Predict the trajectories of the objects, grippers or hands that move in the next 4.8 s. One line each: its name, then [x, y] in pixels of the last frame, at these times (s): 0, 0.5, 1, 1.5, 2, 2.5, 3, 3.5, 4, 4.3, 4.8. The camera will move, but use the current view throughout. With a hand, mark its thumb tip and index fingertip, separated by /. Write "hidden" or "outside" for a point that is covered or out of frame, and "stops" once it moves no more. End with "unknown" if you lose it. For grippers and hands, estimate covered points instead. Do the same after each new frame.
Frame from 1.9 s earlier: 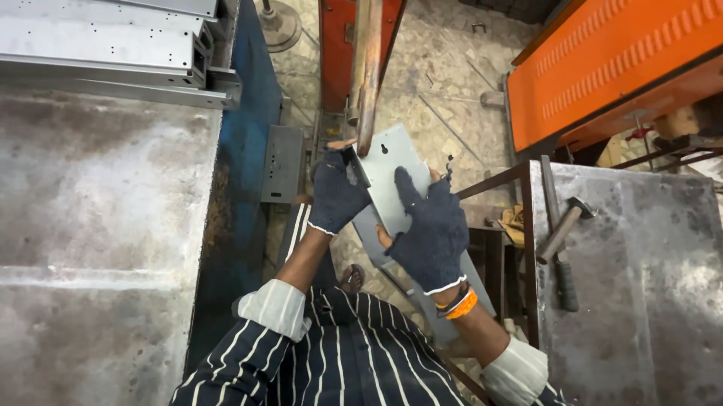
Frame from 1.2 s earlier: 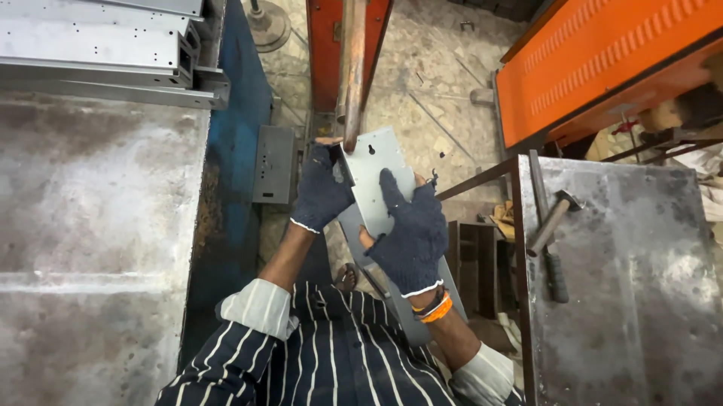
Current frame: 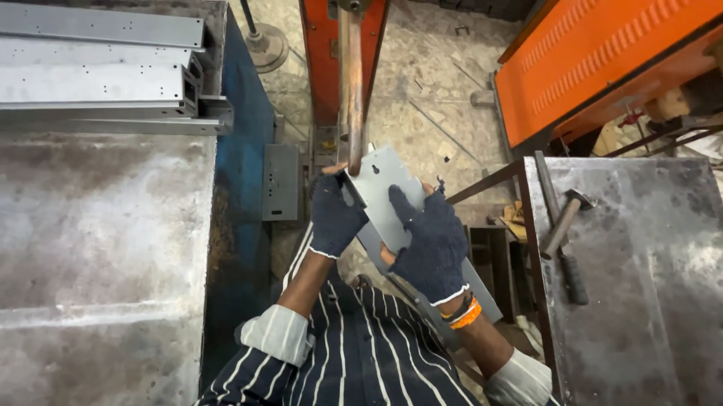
grey sheet-metal frame: [416, 239] [413, 238] [399, 250] [411, 276] [425, 317] [411, 315] [410, 314] [341, 277] [337, 262] [345, 272] [334, 291]
small flat metal strip: hidden hidden hidden hidden hidden [315, 220] [345, 215] [400, 209] [368, 201] [351, 207] [324, 216]
left hand: [372, 192]/[348, 165] [375, 185]/[350, 153] [375, 191]/[357, 159] [369, 234]/[350, 189] [340, 251]/[339, 240] [304, 236]/[309, 245] [331, 232]/[332, 237] [382, 249]/[380, 233] [351, 244]/[352, 225] [395, 260]/[391, 239] [284, 287]/[287, 258]
right hand: [384, 240]/[393, 184] [382, 245]/[396, 184] [370, 246]/[414, 181] [374, 267]/[429, 206] [379, 306]/[421, 244] [448, 391]/[539, 301] [523, 371]/[598, 273] [453, 306]/[472, 265] [412, 288]/[429, 268] [390, 292]/[403, 262] [381, 288]/[398, 292]

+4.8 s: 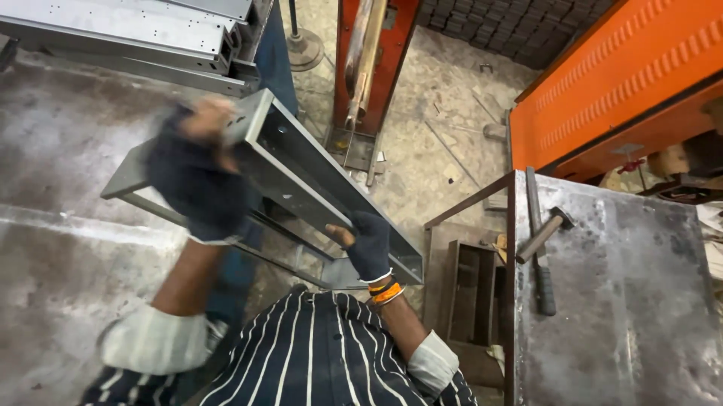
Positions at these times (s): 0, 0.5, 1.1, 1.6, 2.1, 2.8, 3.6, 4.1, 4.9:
grey sheet-metal frame: [277, 192] [292, 228] [256, 257] [274, 194] [285, 170] [279, 165] [289, 156] stops
small flat metal strip: [292, 144] [268, 147] [298, 170] [306, 119] [308, 83] hidden hidden hidden hidden
left hand: [215, 128]/[225, 109] [249, 151]/[252, 171] [282, 175]/[282, 196] [286, 117]/[287, 140] [291, 86]/[294, 109] [290, 124]/[284, 135] [311, 117]/[309, 85] [316, 120]/[306, 85] [313, 114]/[306, 87]
right hand: [331, 227]/[347, 236] [346, 243]/[351, 230] [340, 225]/[345, 200] [303, 198]/[362, 142] [322, 165]/[371, 118] [331, 156]/[365, 128] [379, 125]/[379, 115] [374, 101]/[376, 98] [339, 124]/[363, 85]

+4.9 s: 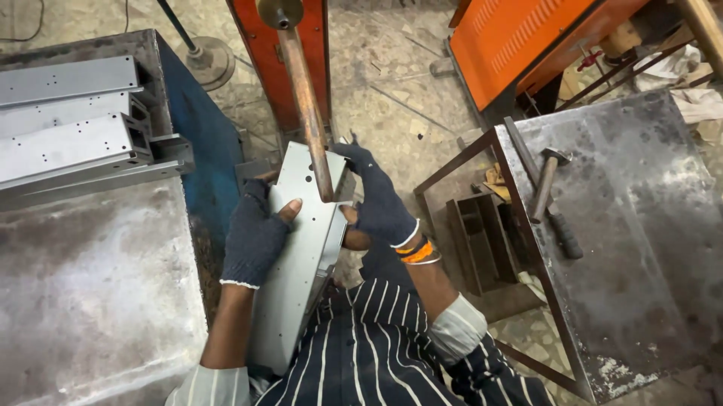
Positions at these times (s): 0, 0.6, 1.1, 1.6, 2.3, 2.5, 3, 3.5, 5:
grey sheet-metal frame: [296, 257] [289, 259] [284, 264] [287, 270] [290, 269] [287, 268] [289, 268] [292, 270] [292, 262]
left hand: [299, 200]/[275, 172] [294, 198]/[282, 178] [291, 207]/[279, 194] [288, 214]/[277, 199] [292, 213]/[277, 206] [294, 210]/[281, 198] [295, 213]/[277, 201] [297, 215]/[280, 203] [298, 201]/[282, 187]
right hand: [337, 207]/[336, 147] [322, 195]/[341, 153] [321, 203]/[336, 162] [323, 214]/[334, 165] [341, 182]/[334, 165] [343, 178]/[338, 164] [346, 179]/[339, 166] [332, 227]/[337, 173] [348, 170]/[343, 153]

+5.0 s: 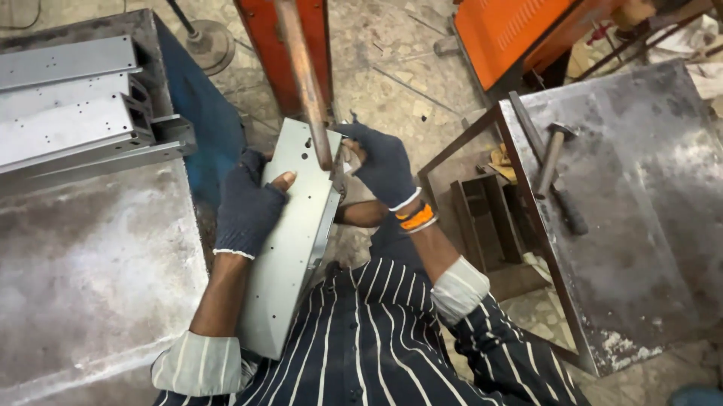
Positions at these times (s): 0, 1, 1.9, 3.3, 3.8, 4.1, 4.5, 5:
grey sheet-metal frame: [289, 237] [320, 230] [326, 236] [309, 236] stops
hammer with wooden handle: [551, 160] [551, 160] [557, 153] [392, 180] [383, 187] [374, 191] [361, 206] [371, 204]
left hand: [294, 175]/[278, 161] [298, 178]/[278, 167] [299, 177]/[281, 176] [300, 176]/[281, 150] stops
right hand: [345, 145]/[339, 127] [517, 163]/[507, 161] [539, 164]/[558, 159] [395, 171]/[382, 178] [389, 175]/[376, 182] [371, 180]/[362, 182] [356, 196]/[352, 193] [352, 204]/[354, 192]

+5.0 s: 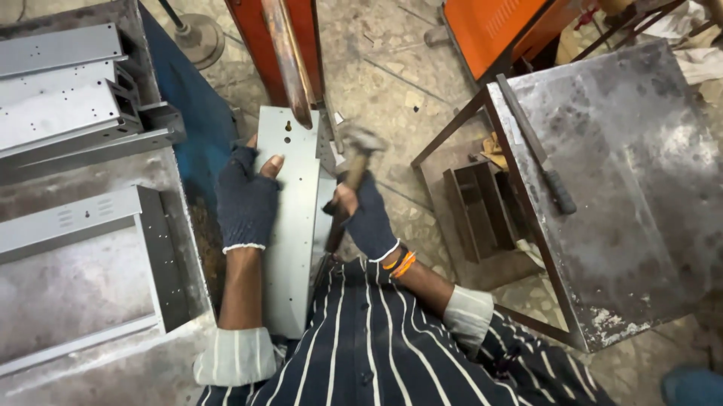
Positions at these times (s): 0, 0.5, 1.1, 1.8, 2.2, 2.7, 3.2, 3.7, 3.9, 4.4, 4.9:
grey sheet-metal frame: [290, 221] [291, 220] [296, 219] [301, 219] [297, 213] [292, 204] [292, 210] [249, 196] [244, 196] [251, 220] [341, 280]
hammer with wooden handle: [350, 186] [352, 172] [471, 141] [542, 124] stops
left hand: [279, 156]/[261, 130] [280, 159]/[266, 134] [284, 159]/[255, 140] [289, 159]/[272, 179] [288, 155]/[275, 177] [287, 141]/[276, 164] [289, 149]/[277, 166] [269, 129]/[249, 153] [267, 134]/[252, 159] [265, 152]/[256, 180] [412, 221]/[390, 240]
right hand: [336, 190]/[338, 179] [336, 182]/[335, 170] [463, 140]/[468, 141] [473, 152]/[499, 132] [341, 168]/[365, 112] [335, 176]/[365, 115] [351, 174]/[369, 116] [344, 203]/[353, 146] [341, 202]/[352, 146] [350, 207]/[358, 153] [411, 251]/[408, 236]

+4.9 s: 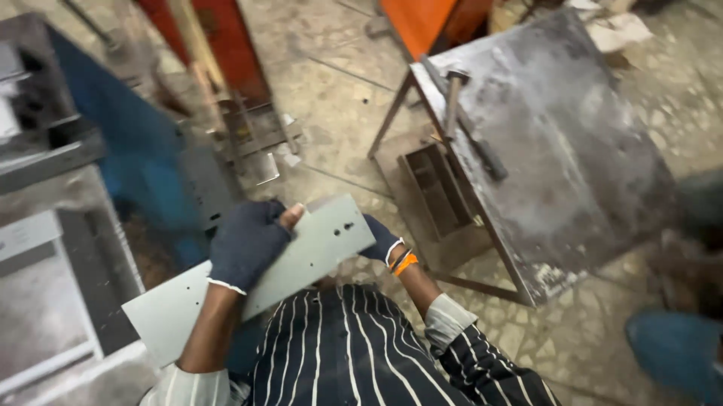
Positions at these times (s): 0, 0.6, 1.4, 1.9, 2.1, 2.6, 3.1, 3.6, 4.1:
grey sheet-metal frame: [260, 276] [370, 224] [537, 162] [590, 108] [589, 96] [601, 94] [623, 98] [629, 98] [634, 94]
left hand: [298, 204]/[286, 227] [429, 181]/[390, 203] [425, 51]/[426, 77] [455, 96]/[453, 98] [455, 97]/[454, 101] [457, 103]/[451, 110] [448, 111]/[443, 118] [457, 116]/[451, 125] [452, 117]/[446, 125]
right hand: [345, 242]/[340, 227] [433, 286]/[441, 273] [552, 144]/[589, 154] [589, 71]/[611, 80] [600, 89]/[612, 71] [617, 86]/[627, 67] [641, 80]/[652, 63] [633, 84]/[655, 63] [626, 65]/[651, 45]

